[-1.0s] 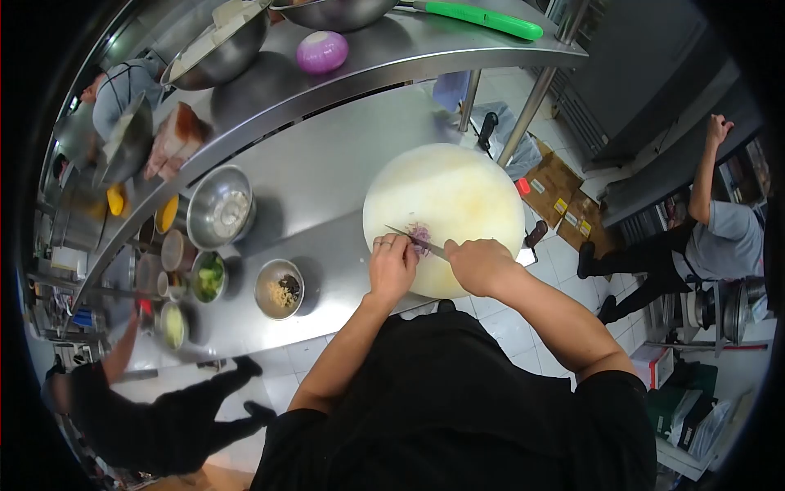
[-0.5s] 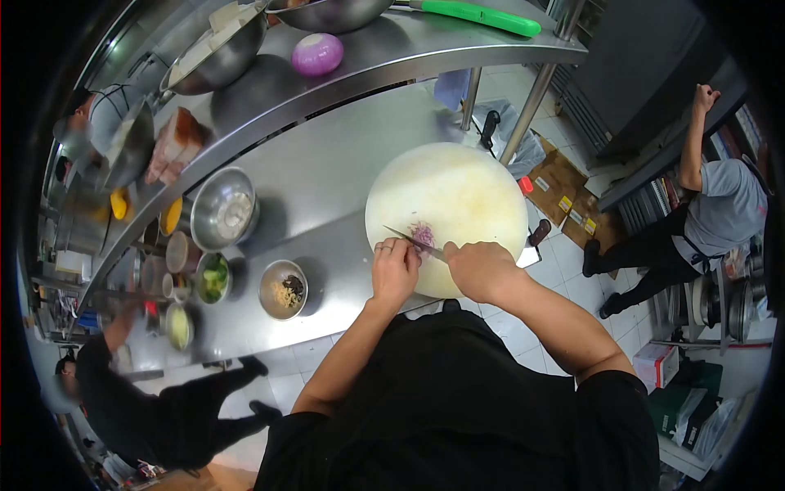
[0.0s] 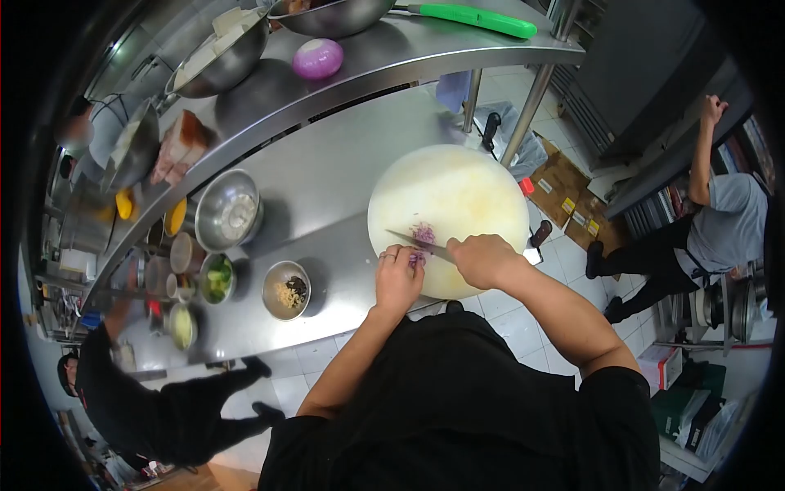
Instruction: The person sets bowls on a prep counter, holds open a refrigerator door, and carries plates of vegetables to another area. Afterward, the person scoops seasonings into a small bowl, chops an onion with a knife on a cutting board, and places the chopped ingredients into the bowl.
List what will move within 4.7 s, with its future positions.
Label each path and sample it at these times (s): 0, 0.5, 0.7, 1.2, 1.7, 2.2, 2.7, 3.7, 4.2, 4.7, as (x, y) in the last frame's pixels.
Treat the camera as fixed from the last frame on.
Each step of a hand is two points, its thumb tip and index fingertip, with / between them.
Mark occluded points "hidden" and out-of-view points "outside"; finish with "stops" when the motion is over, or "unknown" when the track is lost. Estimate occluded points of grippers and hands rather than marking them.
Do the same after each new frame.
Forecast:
chef's knife with dark handle: (437, 250) (440, 257) (440, 259) (436, 265) (492, 238) (469, 244) (463, 251) (448, 263) (443, 265) (461, 242)
chopped red onion: (421, 242) (424, 242) (424, 241) (423, 245) (428, 246) (447, 246) (441, 243) (439, 245) stops
left hand: (418, 259)/(411, 249) (419, 260)/(417, 254) (418, 262)/(415, 258) (414, 265)/(412, 262) (442, 263)/(429, 216) (450, 249)/(440, 228) (440, 253)/(436, 242) (423, 264)/(422, 258) (411, 272)/(407, 264) (419, 247)/(421, 231)
right hand: (468, 260)/(466, 252) (477, 272)/(473, 260) (473, 269)/(469, 258) (468, 274)/(464, 266) (508, 251)/(510, 243) (494, 256)/(494, 250) (491, 260)/(490, 256) (482, 278)/(477, 269) (474, 279)/(471, 269) (487, 250)/(485, 244)

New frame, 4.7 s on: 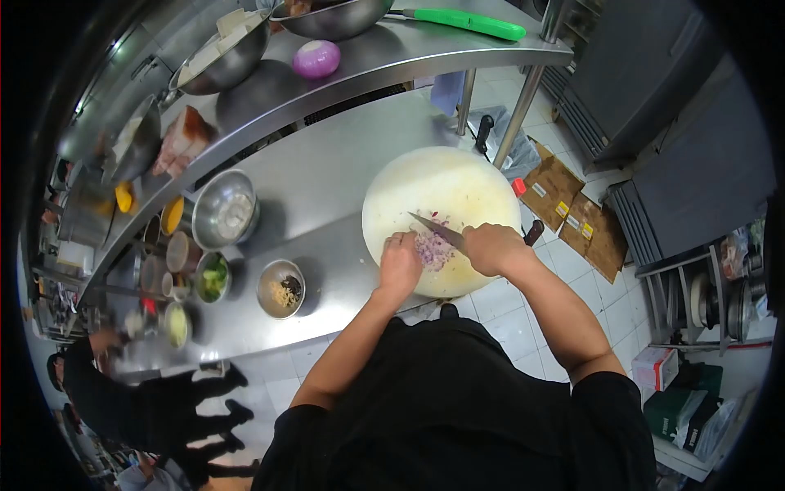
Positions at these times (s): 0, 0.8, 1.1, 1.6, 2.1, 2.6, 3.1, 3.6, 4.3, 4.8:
chef's knife with dark handle: (453, 237) (511, 207) (460, 216) (507, 238) (337, 270) (372, 237) (376, 287) hidden hidden hidden
chopped red onion: (432, 248) (434, 243) (435, 242) (437, 256) (337, 255) (285, 290) (277, 301) (298, 406) (318, 373) (296, 368)
small steel seasoning bowl: (281, 288) (281, 288) (281, 288) (281, 288) (281, 288) (281, 288) (275, 292) (299, 404) (320, 370) (296, 365)
handful of chopped green vegetables: hidden hidden hidden hidden hidden hidden hidden hidden (282, 315) (292, 374)
left hand: (412, 244)/(414, 230) (425, 221)/(389, 195) (453, 283)/(412, 226) (457, 259)/(418, 218) (334, 245)/(321, 231) (275, 284)/(268, 285) (266, 311)/(272, 318) (298, 419)/(305, 421) (316, 385)/(320, 387) (292, 381)/(296, 382)
right hand: (478, 247)/(476, 242) (537, 220)/(536, 207) (476, 239)/(477, 227) (521, 253)/(520, 255) (357, 278)/(365, 281) (400, 235)/(405, 229) (356, 361)/(347, 350) (302, 350)/(298, 343) (282, 319)/(275, 311) (280, 367)/(279, 363)

